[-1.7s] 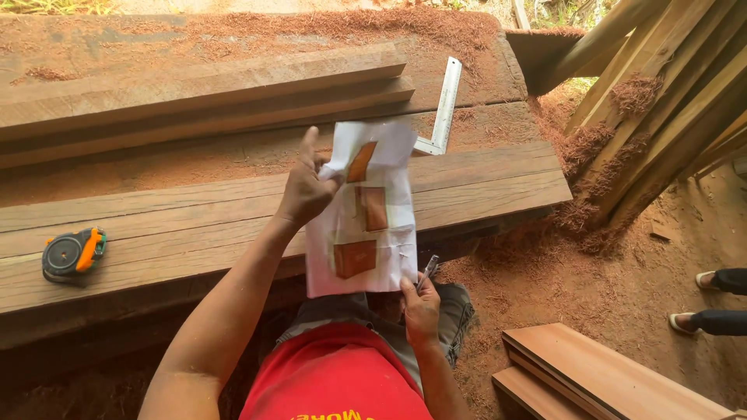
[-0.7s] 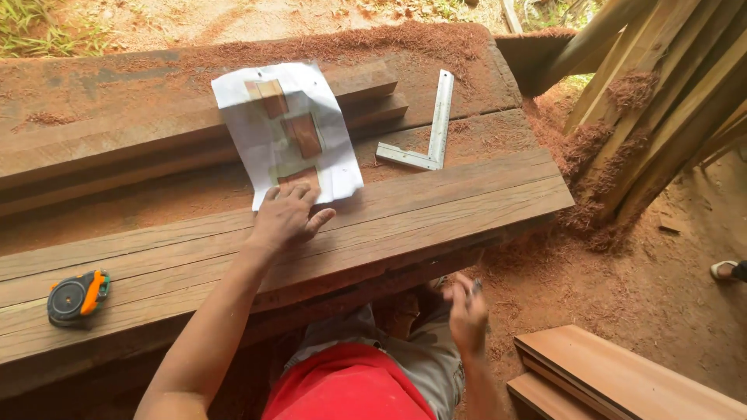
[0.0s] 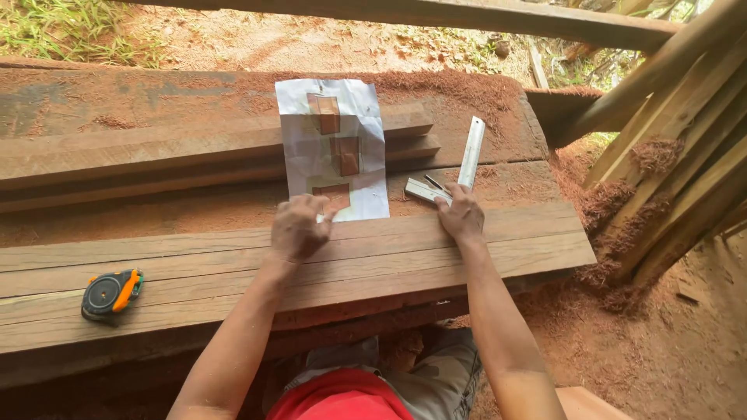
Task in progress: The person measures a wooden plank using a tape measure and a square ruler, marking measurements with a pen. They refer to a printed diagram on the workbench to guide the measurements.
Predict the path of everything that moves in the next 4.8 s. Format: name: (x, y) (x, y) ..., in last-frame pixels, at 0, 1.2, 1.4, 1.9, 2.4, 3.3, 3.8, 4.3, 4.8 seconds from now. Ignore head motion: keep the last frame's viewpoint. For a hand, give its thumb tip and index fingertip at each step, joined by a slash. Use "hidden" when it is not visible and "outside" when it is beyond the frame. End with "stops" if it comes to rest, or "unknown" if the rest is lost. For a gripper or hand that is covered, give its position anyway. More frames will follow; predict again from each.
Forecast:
printed paper diagram: (334, 148) (334, 148) (334, 148) (354, 145) (362, 154) (384, 179) stops
pen: (438, 186) (408, 214) (389, 181) (399, 154) (403, 154) (460, 323) (474, 374) (563, 400) (577, 349)
metal try square: (467, 169) (467, 169) (467, 169) (467, 169) (467, 169) (467, 169) (492, 174) (550, 245) (540, 301)
long wooden strip: (198, 147) (200, 139) (213, 136) (219, 107) (257, 98) (249, 122) (732, 97) stops
left hand: (339, 215)/(327, 202) (278, 146)/(269, 125) (283, 153)/(266, 118) (268, 115)/(264, 97) (287, 126)/(294, 107) (293, 140)/(273, 106) (450, 198)/(449, 187) (518, 274)/(515, 262) (450, 334)/(451, 271)
right hand: (437, 199)/(446, 185) (415, 216)/(418, 200) (400, 188)/(407, 166) (391, 167)/(394, 165) (403, 168)/(409, 158) (457, 320)/(462, 316) (470, 371)/(476, 369) (541, 378)/(532, 363) (557, 342)/(552, 335)

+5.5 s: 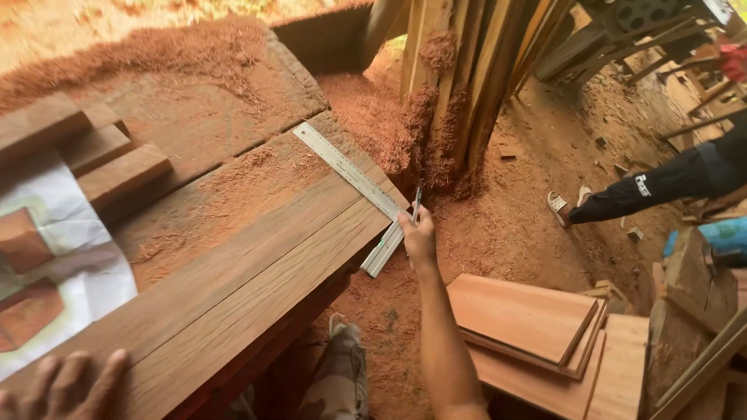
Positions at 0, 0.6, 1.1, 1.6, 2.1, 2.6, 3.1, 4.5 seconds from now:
pen: (417, 204) (384, 226) (372, 225) (382, 227) (384, 231) (395, 217) (367, 180) (436, 252)
metal try square: (368, 192) (356, 209) (349, 200) (351, 204) (349, 206) (352, 204) (351, 199) (352, 196)
left hand: (125, 400)/(114, 353) (307, 340)/(269, 289) (357, 256)/(358, 219) (365, 269)/(359, 218) (373, 273)/(361, 216) (369, 268)/(353, 217) (366, 264)/(355, 217) (367, 262)/(355, 213)
right hand: (401, 214)/(412, 205) (374, 236)/(376, 227) (362, 229)/(361, 230) (373, 236)/(370, 231) (377, 239)/(373, 235) (386, 226)/(390, 236) (358, 176)/(351, 174) (424, 258)/(423, 261)

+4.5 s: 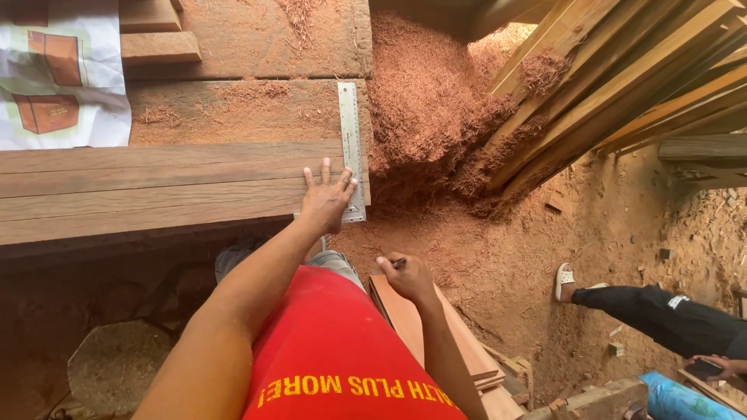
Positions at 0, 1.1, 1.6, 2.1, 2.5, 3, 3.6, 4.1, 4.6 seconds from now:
pen: (397, 264) (341, 200) (333, 192) (276, 219) (335, 233) (369, 235) (435, 215) (386, 207) (386, 208)
metal try square: (351, 163) (174, 169) (58, 175) stops
black and orange tape measure: hidden outside outside (55, 191) (290, 221) (294, 221) (157, 210) (161, 209) (165, 209)
left hand: (331, 226)/(355, 180) (175, 194)/(160, 161) outside outside (300, 240)/(309, 198) (306, 242)/(303, 208) (180, 211)/(172, 208) stops
right hand: (382, 260)/(382, 261) (329, 200)/(332, 191) (313, 189)/(321, 183) (269, 213)/(274, 201) (315, 228)/(312, 222) (351, 237)/(353, 234) (448, 178)/(440, 181) (377, 187)/(377, 187) (375, 188)/(378, 190)

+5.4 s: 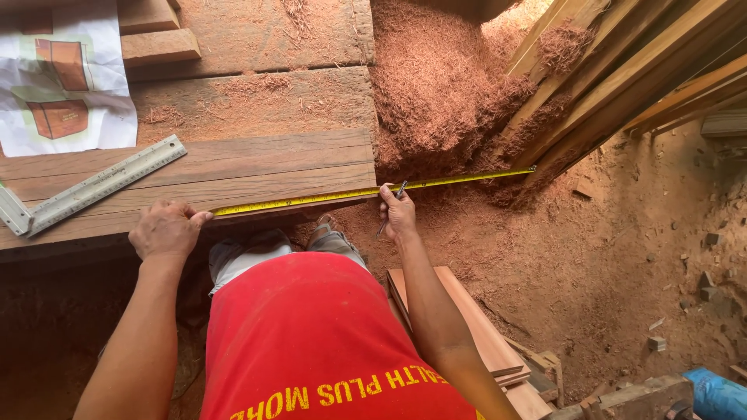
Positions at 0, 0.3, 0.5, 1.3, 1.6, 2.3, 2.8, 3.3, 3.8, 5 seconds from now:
pen: (394, 203) (397, 203) (427, 214) (397, 212) (388, 215) (387, 215) (386, 215) (382, 218) (432, 236) (357, 274)
black and orange tape measure: (187, 217) (188, 218) (188, 220) (188, 218) (186, 218) (187, 218) (184, 219) (185, 217) (204, 249) outside
left hand: (212, 215)/(195, 215) (215, 217)/(195, 217) (213, 217)/(194, 217) (214, 218)/(196, 217) (215, 219)/(196, 218) (214, 219)/(195, 219) (213, 218)/(195, 219) (213, 219)/(194, 219) (226, 251)/(209, 249) outside
right hand: (383, 185)/(386, 188) (386, 187)/(387, 191) (416, 194)/(407, 200) (370, 199)/(367, 195) (363, 204)/(364, 199) (361, 202)/(362, 200) (362, 202)/(362, 200) (365, 205)/(364, 205) (418, 210)/(407, 211) (360, 254)/(365, 252)

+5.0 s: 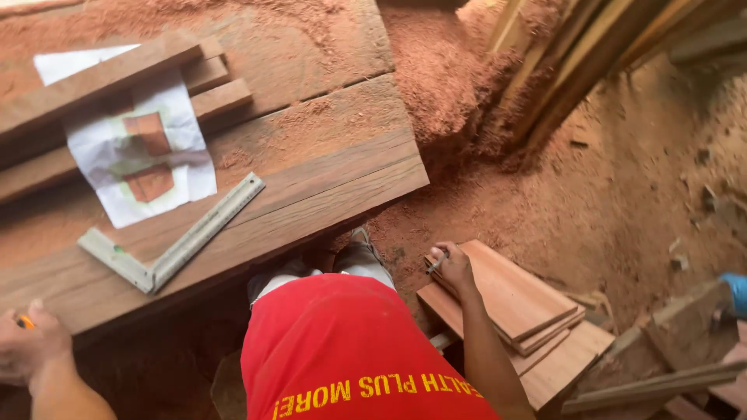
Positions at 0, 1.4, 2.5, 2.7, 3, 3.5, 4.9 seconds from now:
pen: (435, 265) (419, 232) (415, 218) (417, 219) (417, 216) (481, 192) (452, 179)
metal try square: (187, 250) (394, 181) (386, 162) (387, 163) stops
black and orange tape measure: (23, 323) (65, 312) stops
left hand: (39, 312)/(17, 315) (399, 206)/(382, 184) (391, 233)/(402, 187) (385, 230)/(402, 187) (391, 231)/(403, 186) (388, 221)/(401, 186) (391, 223)/(403, 186)
right hand: (434, 247)/(436, 244) (410, 220)/(404, 217) (407, 208)/(403, 202) (407, 208)/(404, 203) (408, 208)/(404, 202) (480, 176)/(465, 171) (450, 177)/(444, 171)

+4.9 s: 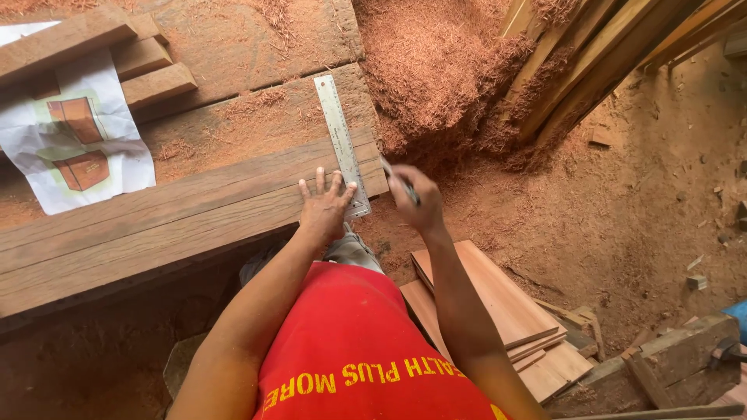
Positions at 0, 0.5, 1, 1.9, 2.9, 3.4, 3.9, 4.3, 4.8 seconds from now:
pen: (400, 181) (382, 192) (412, 246) (380, 239) (341, 274) (338, 267) (323, 260) (291, 256) (326, 257)
metal try square: (344, 157) (344, 157) (347, 160) (208, 211) (215, 213) (228, 198) (168, 216) (159, 225) (159, 225)
black and orange tape measure: outside outside outside outside (160, 252) (198, 256) (237, 260) (270, 263) (267, 264)
left hand: (341, 226)/(355, 185) (346, 224)/(355, 184) (334, 221)/(350, 192) (208, 247)/(184, 220) (144, 245)/(161, 229) (214, 230)/(206, 217) (155, 240)/(150, 217) (275, 265)/(279, 228) (275, 269)/(267, 241)
right hand: (396, 179)/(392, 171) (378, 190)/(373, 184) (404, 241)/(411, 251) (371, 237)/(382, 240) (337, 275)/(336, 266) (331, 268)/(334, 261) (318, 261)/(318, 252) (280, 254)/(278, 247) (313, 261)/(316, 259)

